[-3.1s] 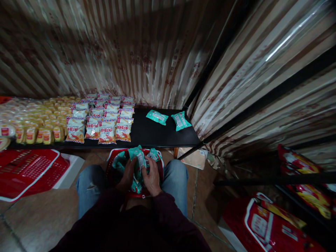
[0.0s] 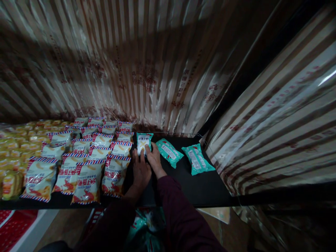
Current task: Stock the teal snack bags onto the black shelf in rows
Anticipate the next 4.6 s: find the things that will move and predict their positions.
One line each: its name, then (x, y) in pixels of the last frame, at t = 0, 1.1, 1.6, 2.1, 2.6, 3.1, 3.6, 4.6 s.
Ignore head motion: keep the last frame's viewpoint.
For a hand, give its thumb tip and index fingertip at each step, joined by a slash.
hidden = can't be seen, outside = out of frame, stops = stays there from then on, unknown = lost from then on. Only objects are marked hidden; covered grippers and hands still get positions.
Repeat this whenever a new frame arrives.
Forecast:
teal snack bag: (144, 143) (140, 136) stops
teal snack bag: (170, 152) (170, 152) (170, 152) (170, 152) (171, 154) (161, 159) (156, 195) (144, 213)
left hand: (144, 163)/(143, 150) (142, 157)/(141, 146) (144, 155)/(142, 145) (145, 155)/(142, 146) (143, 156)/(142, 146) (157, 174)/(156, 164) (148, 205)/(149, 189) (143, 213)/(139, 209)
right hand: (147, 145)/(148, 142) (143, 140)/(144, 135) (143, 141)/(145, 136) (144, 143)/(145, 137) (160, 147)/(158, 141) (162, 166)/(165, 158) (158, 201)/(159, 188) (152, 213)/(161, 195)

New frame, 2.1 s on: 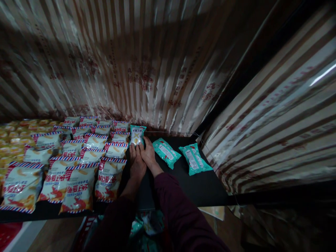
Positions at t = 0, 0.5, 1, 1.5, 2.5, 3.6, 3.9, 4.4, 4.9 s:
teal snack bag: (166, 153) (170, 155) (160, 163) (155, 212) (141, 238) outside outside outside outside
left hand: (142, 155)/(139, 146) (140, 157)/(139, 147) (154, 175)/(153, 165) (146, 210)/(146, 192) (141, 218)/(136, 213) unknown
right hand: (141, 143)/(142, 137) (157, 148)/(156, 141) (159, 167)/(162, 158) (156, 205)/(157, 190) (149, 218)/(159, 198) (150, 240)/(147, 224) (153, 234)/(149, 222) (154, 234)/(150, 222) (147, 225)/(153, 207)

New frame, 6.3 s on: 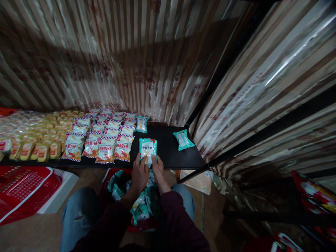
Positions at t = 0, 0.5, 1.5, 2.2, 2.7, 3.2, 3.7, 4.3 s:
teal snack bag: (148, 150) (146, 142) (144, 131) stops
left hand: (145, 165)/(146, 156) (144, 155)/(145, 147) (143, 146)/(144, 138) (144, 144)/(143, 136) (144, 144)/(143, 136) (144, 143)/(144, 135) (145, 150)/(146, 144) (143, 179)/(144, 169)
right hand: (153, 156)/(150, 156) (152, 147)/(150, 146) (150, 134)/(148, 133) (147, 132)/(149, 128) (146, 133)/(149, 128) (146, 135)/(150, 130) (147, 144)/(147, 139) (143, 174)/(138, 167)

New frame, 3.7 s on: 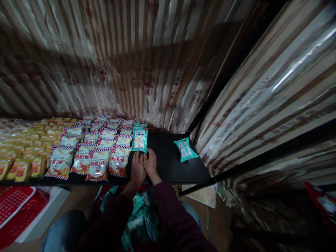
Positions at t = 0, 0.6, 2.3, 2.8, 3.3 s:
teal snack bag: hidden hidden (133, 205) (130, 201) (125, 207)
left hand: (143, 162)/(144, 155) (140, 198)/(142, 186) (126, 212)/(129, 200) (127, 205)/(120, 197) (125, 205)/(124, 195)
right hand: (146, 155)/(146, 149) (141, 192)/(135, 184) (131, 205)/(130, 205) (130, 206)/(128, 206) (136, 201)/(135, 199)

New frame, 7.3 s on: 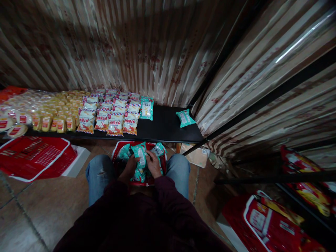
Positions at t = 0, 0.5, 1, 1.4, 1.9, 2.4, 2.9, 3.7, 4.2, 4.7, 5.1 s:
teal snack bag: (140, 154) (139, 154) (142, 153) (144, 156) (145, 152) (147, 148) (149, 138) (149, 127) (150, 122) (150, 117) (148, 115)
right hand: (147, 156)/(145, 152) (146, 158)/(143, 153) (141, 158)/(143, 152) (144, 158)/(144, 154) (147, 154)/(146, 151) (149, 149)/(147, 147) (153, 139)/(150, 140) (152, 129)/(154, 125) (152, 124)/(155, 120) (152, 120)/(154, 117) (150, 117)/(153, 114)

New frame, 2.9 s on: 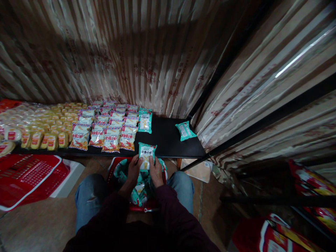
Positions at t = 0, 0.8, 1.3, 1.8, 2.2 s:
teal snack bag: (146, 155) (147, 142) (148, 137) (148, 131) (146, 128)
left hand: (144, 158)/(143, 155) (143, 143)/(142, 141) (144, 141)/(141, 136) (147, 142)/(146, 135) (145, 139)/(145, 132)
right hand: (151, 157)/(148, 157) (150, 145)/(152, 140) (150, 139)/(153, 134) (150, 134)/(153, 130) (148, 131)/(151, 127)

